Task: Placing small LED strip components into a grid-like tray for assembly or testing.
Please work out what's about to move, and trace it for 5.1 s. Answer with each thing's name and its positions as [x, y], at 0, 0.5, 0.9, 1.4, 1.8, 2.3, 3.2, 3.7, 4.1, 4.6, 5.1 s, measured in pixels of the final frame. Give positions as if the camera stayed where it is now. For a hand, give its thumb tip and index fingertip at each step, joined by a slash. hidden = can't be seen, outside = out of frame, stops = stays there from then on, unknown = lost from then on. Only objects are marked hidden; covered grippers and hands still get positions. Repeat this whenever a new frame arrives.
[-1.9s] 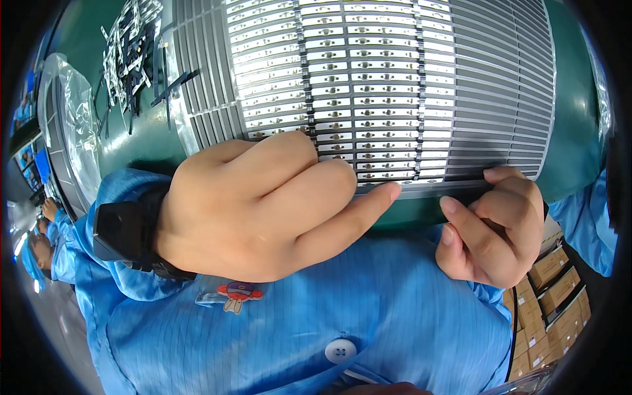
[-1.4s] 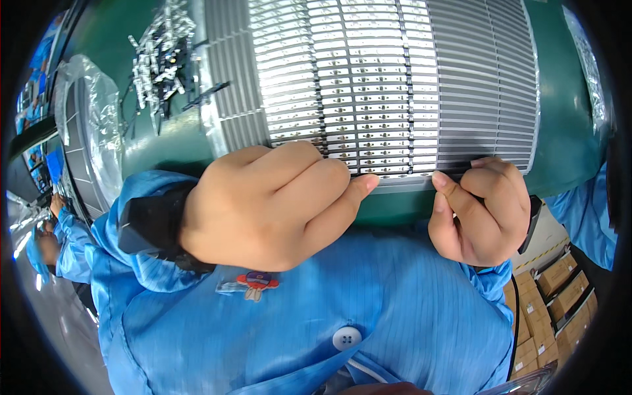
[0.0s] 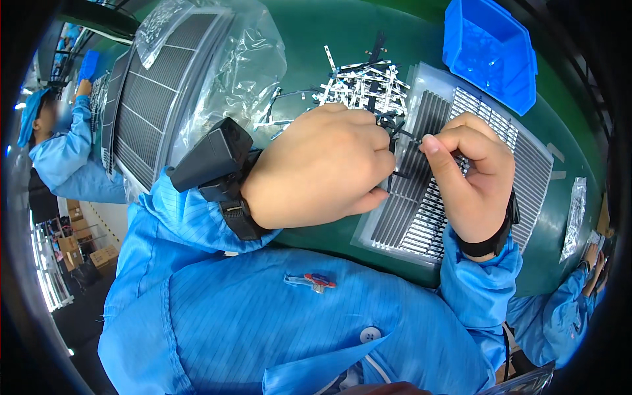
small LED strip: [409, 135] [409, 137] [413, 138] [422, 143] [421, 143] [426, 142] [413, 138] [410, 140] [428, 176] [433, 137] [442, 125]
left hand: [374, 194]/[377, 170] [372, 199]/[381, 176] [373, 174]/[385, 157] [385, 166]/[403, 155] [376, 167]/[389, 158] [384, 146]/[395, 141] [394, 141]/[392, 133] [394, 138]/[392, 132] [404, 165]/[400, 153] [406, 143]/[401, 134] [408, 126]/[408, 113]
right hand: [424, 144]/[432, 150] [425, 141]/[433, 151] [427, 140]/[436, 149] [431, 137]/[438, 147] [432, 134]/[439, 146] [437, 133]/[440, 142] [440, 143]/[438, 128] [437, 165]/[432, 154] [436, 172]/[431, 169] [446, 151]/[458, 105] [476, 145]/[484, 137]

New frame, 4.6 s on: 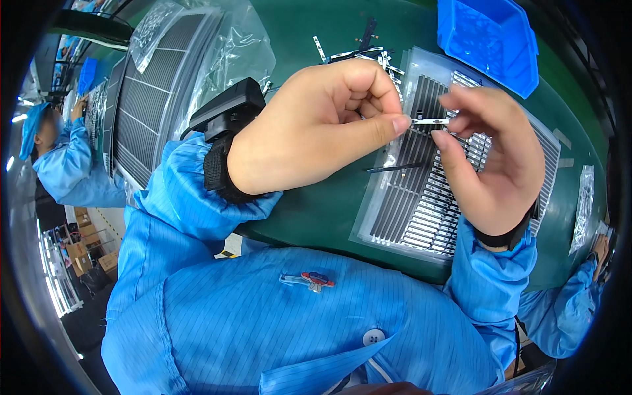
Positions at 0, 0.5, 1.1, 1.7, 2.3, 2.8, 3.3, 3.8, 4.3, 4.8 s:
blue plastic bin: [489, 42] [489, 42] [475, 30] [476, 31] [488, 20] stops
small LED strip: [429, 121] [435, 107] [573, 171] [521, 127] [520, 132] [521, 139] [524, 142] [526, 134] stops
left hand: [400, 129]/[395, 120] [401, 111]/[400, 98] [465, 13]/[471, 12] [454, 14]/[456, 14] [489, 165]/[506, 147] [488, 159]/[511, 134] [491, 160]/[515, 135] [482, 150]/[513, 128] [477, 153]/[516, 125] [477, 155]/[515, 124]
right hand: [445, 136]/[452, 87] [475, 129]/[482, 119] [579, 188]/[581, 184] [535, 138]/[536, 133] [537, 143]/[538, 138] [539, 149]/[541, 140] stops

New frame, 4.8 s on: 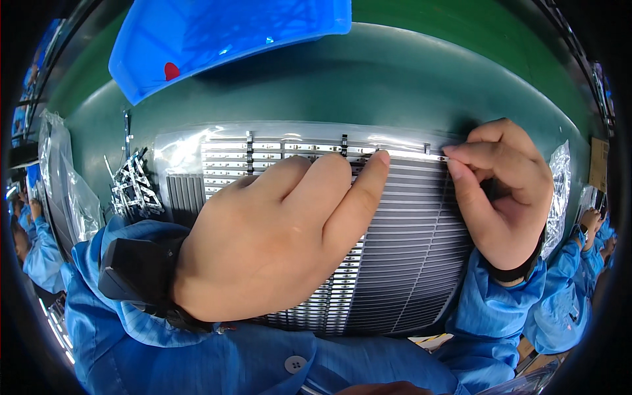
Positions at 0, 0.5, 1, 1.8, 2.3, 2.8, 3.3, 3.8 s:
small LED strip: hidden hidden hidden [234, 253] [252, 255] [248, 246] [245, 244] [297, 332]
left hand: [310, 221]/[379, 153] [313, 217]/[376, 144] [245, 263]/[256, 241] [200, 264]/[193, 257] [211, 264]/[211, 252] [213, 272]/[214, 259] [212, 266]/[209, 241] [221, 339]/[225, 334]
right hand: [461, 166]/[453, 152] [476, 176]/[443, 147] [482, 148]/[468, 134] [247, 264]/[222, 250] [257, 280]/[245, 273] [264, 271]/[257, 263] [275, 280]/[263, 279] [278, 301]/[256, 296]

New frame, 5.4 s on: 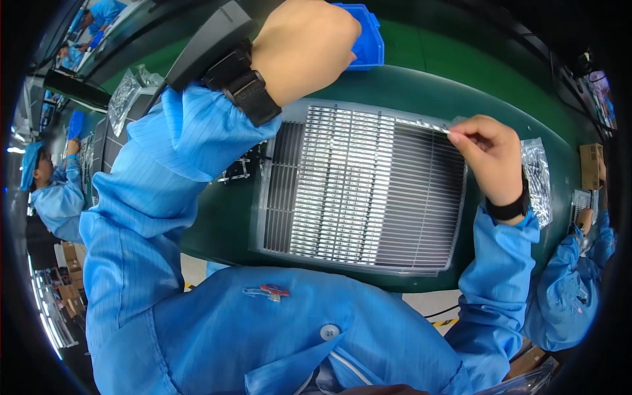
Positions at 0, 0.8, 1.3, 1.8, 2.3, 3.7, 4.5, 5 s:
small LED strip: [433, 126] [414, 133] [419, 141] [419, 136] stops
left hand: [336, 52]/[334, 47] [365, 163]/[387, 140] [372, 172]/[393, 141] [371, 168]/[399, 137] [356, 170]/[399, 131] [356, 174]/[401, 133] [355, 177]/[399, 130] [354, 170]/[399, 130]
right hand: [451, 137]/[451, 132] [434, 138]/[433, 132] [438, 145]/[437, 135] [440, 148]/[436, 134] [439, 144]/[436, 134] [447, 144]/[442, 134] stops

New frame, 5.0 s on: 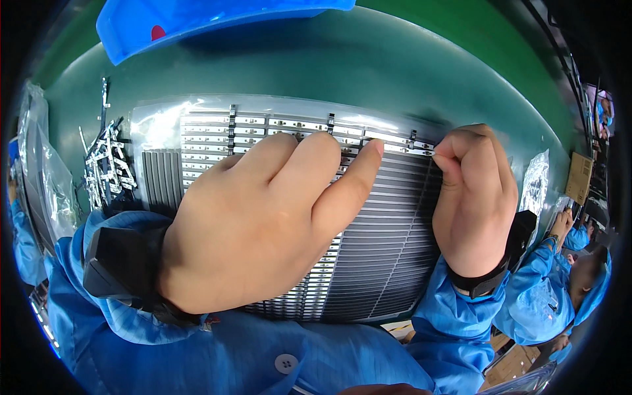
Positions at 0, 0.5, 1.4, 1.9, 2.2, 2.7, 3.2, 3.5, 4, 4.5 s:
small LED strip: [407, 150] [410, 152] [419, 154] [426, 152] [429, 154] [428, 153] [426, 156] [422, 155] [415, 156] [407, 151]
left hand: [291, 205]/[375, 143] [295, 209]/[372, 140] [301, 204]/[379, 141] [321, 193]/[381, 148] [320, 194]/[380, 153] [312, 201]/[395, 152] [307, 206]/[389, 152] [306, 208]/[387, 150] [297, 208]/[379, 149] [307, 204]/[377, 138]
right hand: [441, 161]/[448, 149] [449, 159]/[460, 155] [449, 159]/[461, 159] [453, 158]/[466, 161] [457, 156]/[471, 158] [454, 153]/[463, 156] [465, 159]/[462, 154] [466, 179]/[453, 155] [464, 193]/[457, 160] [451, 174]/[433, 148]

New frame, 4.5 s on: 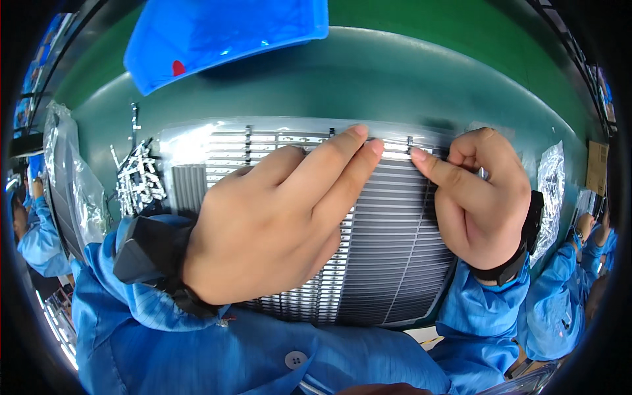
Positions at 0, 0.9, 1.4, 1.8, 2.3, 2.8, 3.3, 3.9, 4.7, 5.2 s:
small LED strip: hidden hidden hidden [127, 224] [173, 238] [179, 241] [190, 273] [187, 275] [165, 291] [172, 251]
left hand: [306, 210]/[364, 146] [172, 226]/[154, 215] [169, 223]/[162, 217] [128, 214]/[124, 211] [151, 244]/[150, 240] [151, 232]/[153, 231] [162, 256]/[161, 253] [164, 257]/[163, 257] [148, 286]/[160, 279] [156, 247]/[161, 240]
right hand: [448, 175]/[422, 150] [478, 317]/[437, 338] [225, 262]/[195, 267] [209, 248]/[187, 232] [196, 241]/[190, 222] [210, 254]/[204, 256] [215, 285]/[201, 287] [215, 288]/[195, 285] [209, 264]/[191, 249] [202, 257]/[179, 269]

